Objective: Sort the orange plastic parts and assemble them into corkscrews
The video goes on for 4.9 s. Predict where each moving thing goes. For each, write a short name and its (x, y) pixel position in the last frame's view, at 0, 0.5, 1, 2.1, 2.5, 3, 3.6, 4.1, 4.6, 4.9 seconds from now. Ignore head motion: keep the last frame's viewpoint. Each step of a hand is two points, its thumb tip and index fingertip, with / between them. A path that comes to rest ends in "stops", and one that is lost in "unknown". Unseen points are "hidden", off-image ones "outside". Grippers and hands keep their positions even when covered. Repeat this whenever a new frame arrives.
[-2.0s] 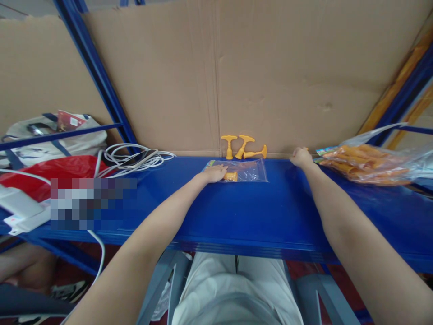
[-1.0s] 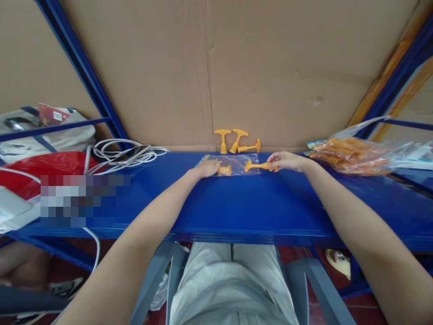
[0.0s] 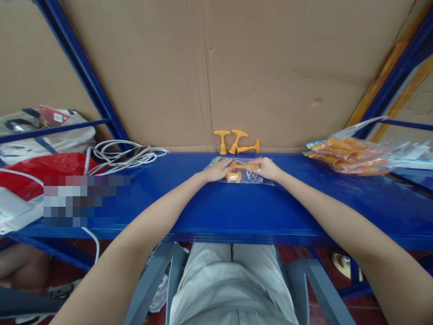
clear plastic bag with colorful header: (240, 172) (243, 171) (243, 170) (241, 170) (239, 170) (226, 167) stops
orange T-shaped plastic part: (244, 167) (244, 167) (238, 164) (237, 165) (224, 160) stops
orange T-shaped plastic part: (236, 142) (236, 142) (236, 142) (236, 142) (236, 142) (236, 142) (236, 142) (257, 156) (265, 160) (270, 162)
left hand: (231, 167)/(233, 160) (221, 152)/(227, 151) (225, 153)/(231, 154) (232, 162)/(235, 164) (231, 165)/(232, 161) (218, 163)/(218, 159) stops
right hand: (246, 169)/(243, 167) (253, 174)/(250, 165) (242, 167)/(244, 164) (243, 177)/(239, 174) (249, 167)/(246, 167) (269, 148)/(264, 145) (253, 150)/(250, 148) (260, 151)/(256, 153) (270, 164)/(267, 165) (279, 165)/(278, 166)

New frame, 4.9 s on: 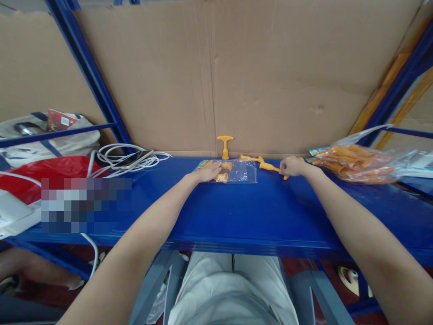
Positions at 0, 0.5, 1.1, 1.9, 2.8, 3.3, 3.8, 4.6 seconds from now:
clear plastic bag with colorful header: (228, 172) (227, 172) (238, 177) (238, 175) (240, 174) (240, 174) stops
orange T-shaped plastic part: (226, 165) (225, 165) (233, 169) hidden (234, 171) (235, 171) hidden hidden
orange T-shaped plastic part: (273, 168) (266, 169) (254, 165) (250, 169) (244, 167) (241, 165) (237, 167) (237, 167)
right hand: (281, 171)/(281, 172) (272, 171)/(272, 172) (263, 168)/(261, 169) (256, 173)/(257, 174) unknown

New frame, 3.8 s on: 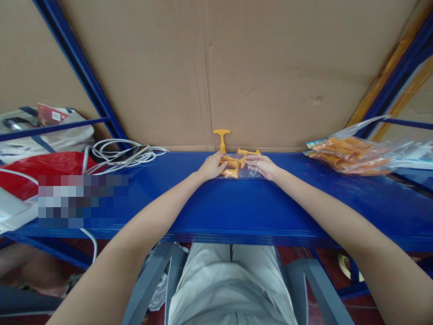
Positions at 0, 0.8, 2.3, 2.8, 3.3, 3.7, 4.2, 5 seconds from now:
clear plastic bag with colorful header: (236, 167) (234, 167) (229, 164) (230, 164) (232, 165) (232, 165) (232, 165) (218, 164)
orange T-shaped plastic part: (249, 153) (249, 153) (267, 144) (254, 165) (247, 164) (243, 166) (234, 167) hidden
left hand: (226, 163)/(226, 155) (227, 164)/(227, 168) (221, 162)/(223, 164) (214, 154)/(218, 151) (214, 155)/(216, 155) (215, 154)/(218, 154) (213, 154)/(216, 155) (201, 159)/(200, 154)
right hand: (245, 163)/(243, 159) (247, 164)/(244, 162) (275, 149)/(273, 149) (261, 165)/(259, 165) (252, 165)/(250, 166) (252, 167)/(246, 167) (248, 164)/(245, 161) (249, 154)/(245, 154)

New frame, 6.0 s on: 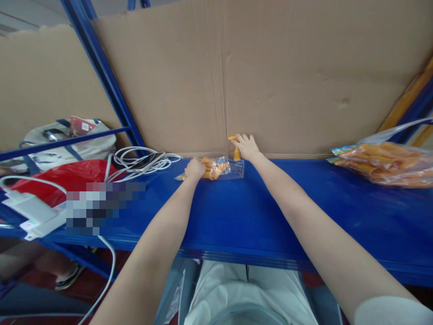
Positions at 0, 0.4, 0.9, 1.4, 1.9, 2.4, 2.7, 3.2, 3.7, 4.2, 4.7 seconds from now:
clear plastic bag with colorful header: (215, 169) (216, 169) (218, 169) (230, 169) (239, 169) (248, 169) (251, 171) (254, 172) stops
orange T-shaped plastic part: (237, 148) (236, 147) (254, 162) (272, 171) (284, 164) (274, 169) (279, 174) (277, 173) (270, 176) (266, 174) hidden
left hand: (200, 165)/(200, 162) (201, 164)/(201, 162) (203, 165)/(204, 162) (211, 165)/(210, 159) (218, 164)/(219, 160) (231, 168)/(234, 163) (235, 168)/(237, 164) (240, 168)/(241, 164) (244, 167)/(244, 163) (249, 165)/(250, 166) (247, 164)/(248, 164)
right hand: (239, 148)/(230, 139) (239, 145)/(233, 135) (267, 162)/(262, 161) (279, 173)/(275, 169) (290, 167)/(290, 168) (281, 170)/(280, 172) (279, 176)/(281, 177) (274, 173)/(276, 173) (272, 173)/(273, 167) (268, 170)/(269, 167) (264, 174)/(268, 170)

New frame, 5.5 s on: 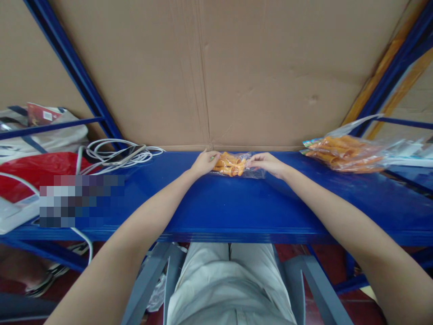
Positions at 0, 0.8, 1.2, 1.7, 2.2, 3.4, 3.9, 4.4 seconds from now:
clear plastic bag with colorful header: (234, 165) (232, 176) (231, 175) (227, 180) (228, 181) (233, 179) stops
left hand: (219, 156)/(223, 158) (217, 155)/(218, 156) (218, 155)/(217, 155) (218, 161)/(214, 159) (217, 160)/(217, 160) (210, 163)/(216, 166) stops
right hand: (244, 166)/(246, 165) (248, 160)/(251, 165) (249, 160)/(252, 159) (247, 164)/(248, 161) (246, 164)/(248, 162) (256, 165)/(254, 167) (253, 164)/(252, 168) (235, 167)/(247, 161)

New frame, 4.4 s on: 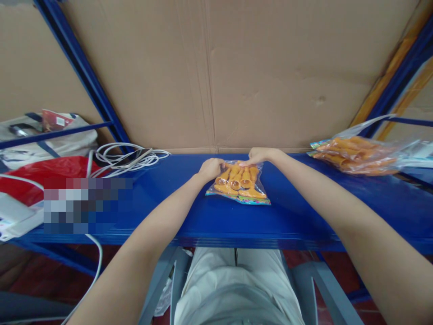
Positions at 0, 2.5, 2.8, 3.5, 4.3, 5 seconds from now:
clear plastic bag with colorful header: (239, 181) (350, 139) (350, 139) (355, 138) stops
left hand: (217, 168)/(223, 169) (215, 163)/(218, 153) (216, 164)/(219, 156) (178, 161)/(164, 151) (149, 167)/(131, 159) (203, 163)/(202, 159)
right hand: (241, 169)/(253, 163) (361, 131)/(376, 135) (350, 129)/(370, 129) (283, 162)/(282, 159) (285, 163)/(281, 161) (284, 164)/(280, 162)

